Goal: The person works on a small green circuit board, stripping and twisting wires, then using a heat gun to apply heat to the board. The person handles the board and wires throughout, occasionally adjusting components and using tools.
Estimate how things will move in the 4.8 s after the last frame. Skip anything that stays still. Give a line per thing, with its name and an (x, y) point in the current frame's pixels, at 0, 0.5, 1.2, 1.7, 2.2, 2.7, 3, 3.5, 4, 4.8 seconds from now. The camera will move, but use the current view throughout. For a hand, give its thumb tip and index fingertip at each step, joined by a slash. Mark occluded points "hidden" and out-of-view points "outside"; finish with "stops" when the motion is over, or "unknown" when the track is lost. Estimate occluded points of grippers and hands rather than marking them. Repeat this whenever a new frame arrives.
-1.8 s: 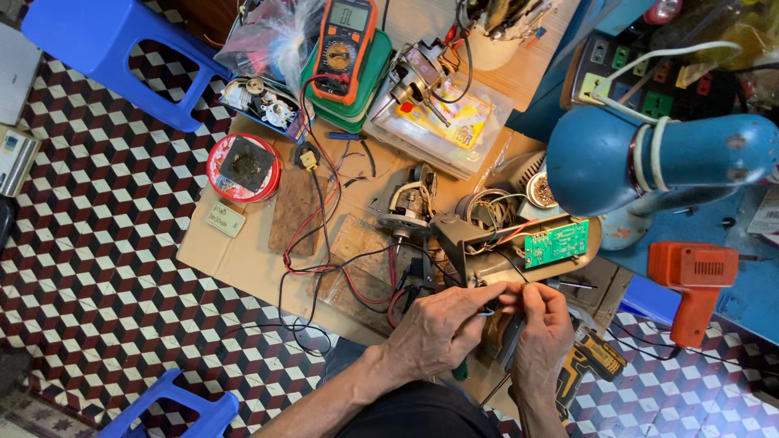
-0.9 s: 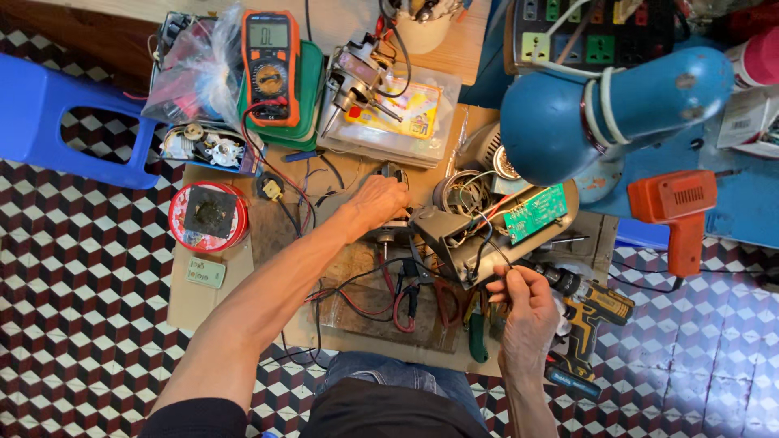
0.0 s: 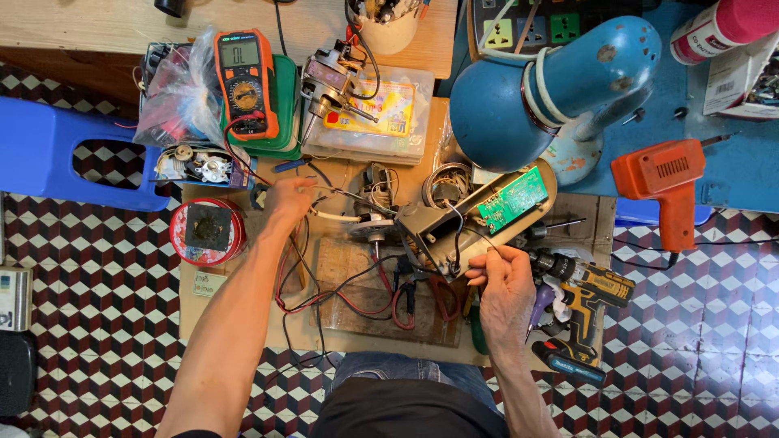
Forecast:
beige plastic housing with green circuit board: (478, 219) (475, 216) (477, 215) (477, 215) (476, 216) (475, 217) (483, 214) (491, 210) stops
bunch of motor lead wires with cream sleeve: (326, 202) (374, 185) (371, 178) (354, 172) (326, 197) (317, 171) (341, 155) stops
left hand: (313, 187)/(313, 180) (374, 196)/(370, 201) (366, 168)/(365, 167) (374, 177)/(379, 174) (289, 153)/(297, 153) (295, 165)/(273, 132) (483, 263)/(496, 235) (480, 248)/(483, 239) (485, 248)/(487, 239) (481, 241)/(481, 239)
right hand: (494, 254)/(486, 254) (490, 247)/(484, 250) (487, 244)/(483, 246) (487, 242)/(482, 244) (487, 245)/(483, 247) (489, 252)/(482, 249) (495, 264)/(491, 256) (511, 246)/(502, 236) (496, 245)/(492, 237) (494, 240)/(502, 236)

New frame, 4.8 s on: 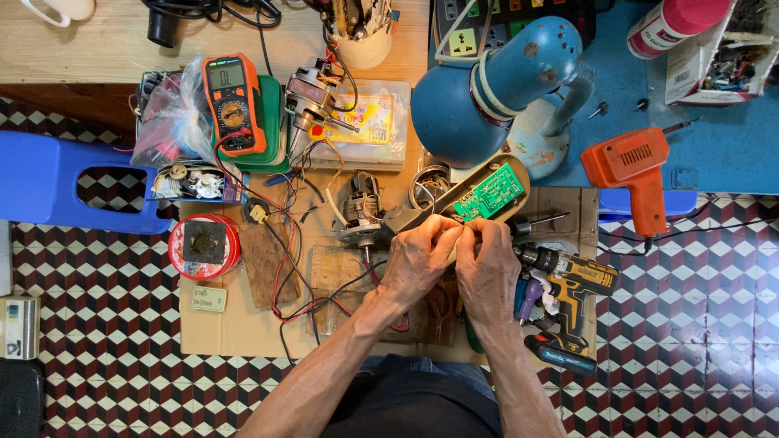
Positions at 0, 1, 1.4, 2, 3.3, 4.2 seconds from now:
left hand: (454, 232)/(455, 230) (462, 251)/(462, 247) (462, 244)/(462, 239) (461, 246)/(461, 239) (456, 239)/(457, 234) (456, 240)/(459, 237)
right hand: (467, 231)/(474, 226) (475, 252)/(466, 254) (475, 241)/(464, 246) (476, 234)/(468, 239) (469, 240)/(468, 228) (473, 243)/(477, 219)

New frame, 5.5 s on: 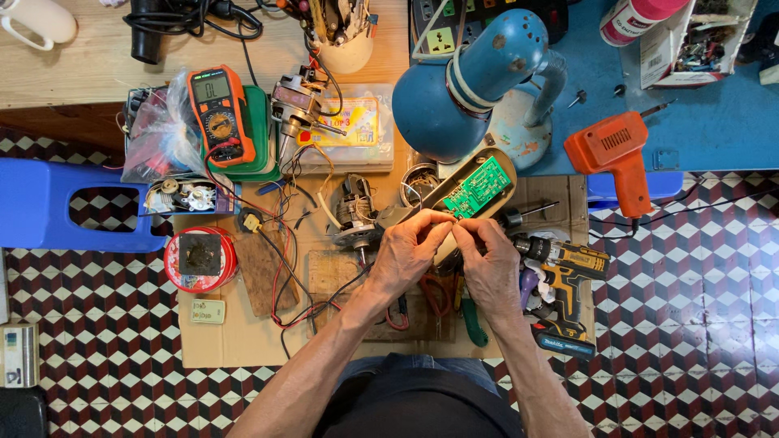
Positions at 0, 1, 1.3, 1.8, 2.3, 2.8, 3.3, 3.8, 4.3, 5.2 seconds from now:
beige plastic housing with green circuit board: (456, 196) (449, 197) (453, 199) (452, 202) (435, 187) (437, 179) (448, 174) (454, 171) stops
left hand: (446, 226)/(450, 219) (452, 253)/(454, 240) (448, 257)/(449, 241) (429, 199)/(420, 193) (404, 181)/(403, 179) (408, 170)/(407, 167) (426, 185)/(422, 184) (427, 195)/(422, 191) (431, 196)/(428, 194) (449, 189)/(436, 193)
right hand: (459, 230)/(458, 229) (454, 197)/(452, 198) (490, 226)/(470, 232) (466, 241)/(450, 238) (430, 225)/(422, 217) (438, 215)/(429, 208) (454, 209)/(443, 203) (471, 194)/(463, 188) (461, 188)/(460, 175) (465, 175)/(464, 178)

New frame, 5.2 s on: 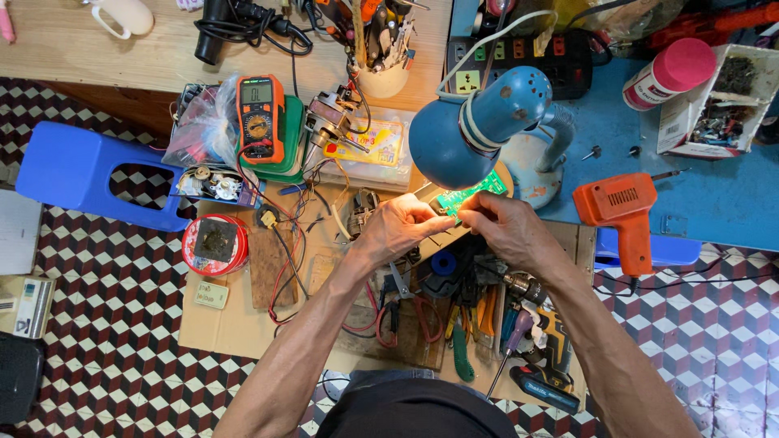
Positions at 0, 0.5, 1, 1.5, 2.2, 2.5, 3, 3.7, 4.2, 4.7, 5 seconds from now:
orange soldering gun: (617, 207) (617, 207) (617, 207) (617, 207) (617, 207) (617, 207) (617, 207) (624, 211) (626, 206) (771, 269) (710, 271)
left hand: (450, 225)/(438, 226) (446, 224)/(446, 223) (443, 225)/(443, 221) (440, 222)/(442, 218) (441, 223)/(440, 216) (440, 223)/(440, 220) (433, 221)/(435, 216) (433, 212)/(432, 205) (432, 209)/(431, 204) (434, 215)/(437, 207) (434, 215)/(437, 208)
right hand: (466, 214)/(466, 217) (470, 214)/(470, 213) (456, 230)/(459, 219) (457, 229)/(461, 206) (465, 227)/(466, 215) (463, 230)/(457, 220) (491, 214)/(480, 213) (632, 274)/(658, 262) (628, 232)/(657, 212) (705, 252)/(700, 257) (659, 263)/(658, 269)

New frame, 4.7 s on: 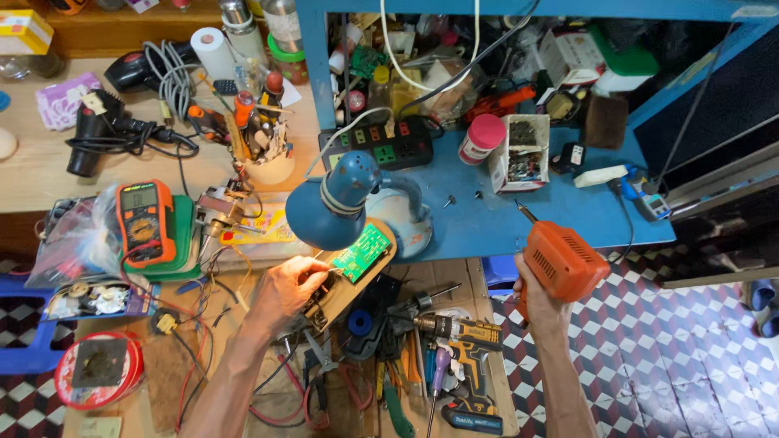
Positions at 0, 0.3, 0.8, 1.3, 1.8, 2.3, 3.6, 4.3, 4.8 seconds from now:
beige plastic housing with green circuit board: (349, 270) (347, 271) (340, 269) (337, 271) (329, 285) (357, 273) (335, 280) stops
orange soldering gun: (562, 263) (532, 274) (463, 292) (458, 310) (466, 351) (509, 394) (550, 317) (537, 306) (532, 326)
left hand: (322, 277)/(325, 269) (323, 277)/(326, 270) (322, 270)/(325, 264) (322, 266)/(323, 262) (234, 298)/(238, 281) (353, 309)/(352, 290) (460, 252)/(457, 235) (469, 237)/(465, 232) (423, 347)/(414, 353)
right hand: (520, 261)/(520, 265) (496, 276)/(499, 280) (430, 304)/(435, 301) (443, 325)/(459, 298) (452, 367)/(466, 353) (475, 376)/(490, 358) (510, 320)/(510, 314) (502, 315)/(506, 312) (497, 335)/(501, 329)

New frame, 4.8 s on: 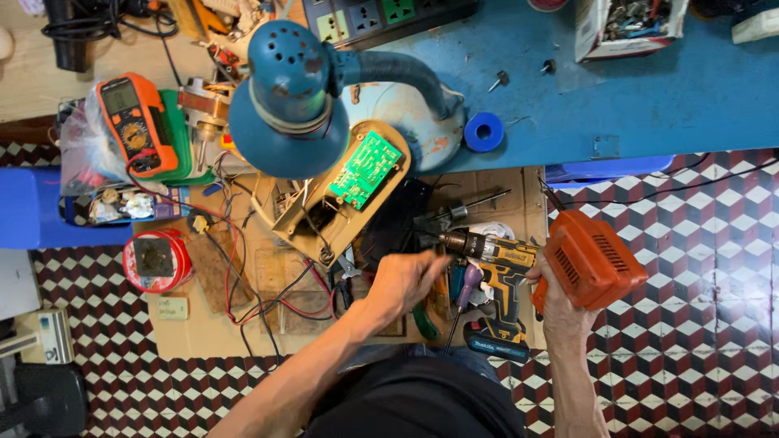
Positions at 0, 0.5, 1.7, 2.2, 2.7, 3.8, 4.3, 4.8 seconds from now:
orange soldering gun: (590, 262) (506, 291) (379, 314) (286, 304) (280, 311) (624, 259) (767, 192) (736, 225)
white cardboard box of small parts: (631, 24) (631, 24) (631, 24) (631, 24) (631, 24) (631, 24) outside (586, 16)
left hand: (443, 266)/(432, 271) (327, 286)/(332, 297) (237, 261)/(194, 240) (183, 280)/(170, 274) (126, 252)/(79, 255) (389, 307)/(398, 278) (604, 61)/(596, 31) (564, 36)/(551, 38)
right hand: (539, 263)/(546, 254) (484, 309)/(491, 292) (369, 290)/(377, 265) (274, 330)/(282, 313) (253, 340)/(269, 324) (548, 245)/(564, 232) (681, 185)/(685, 179) (669, 215)/(673, 211)

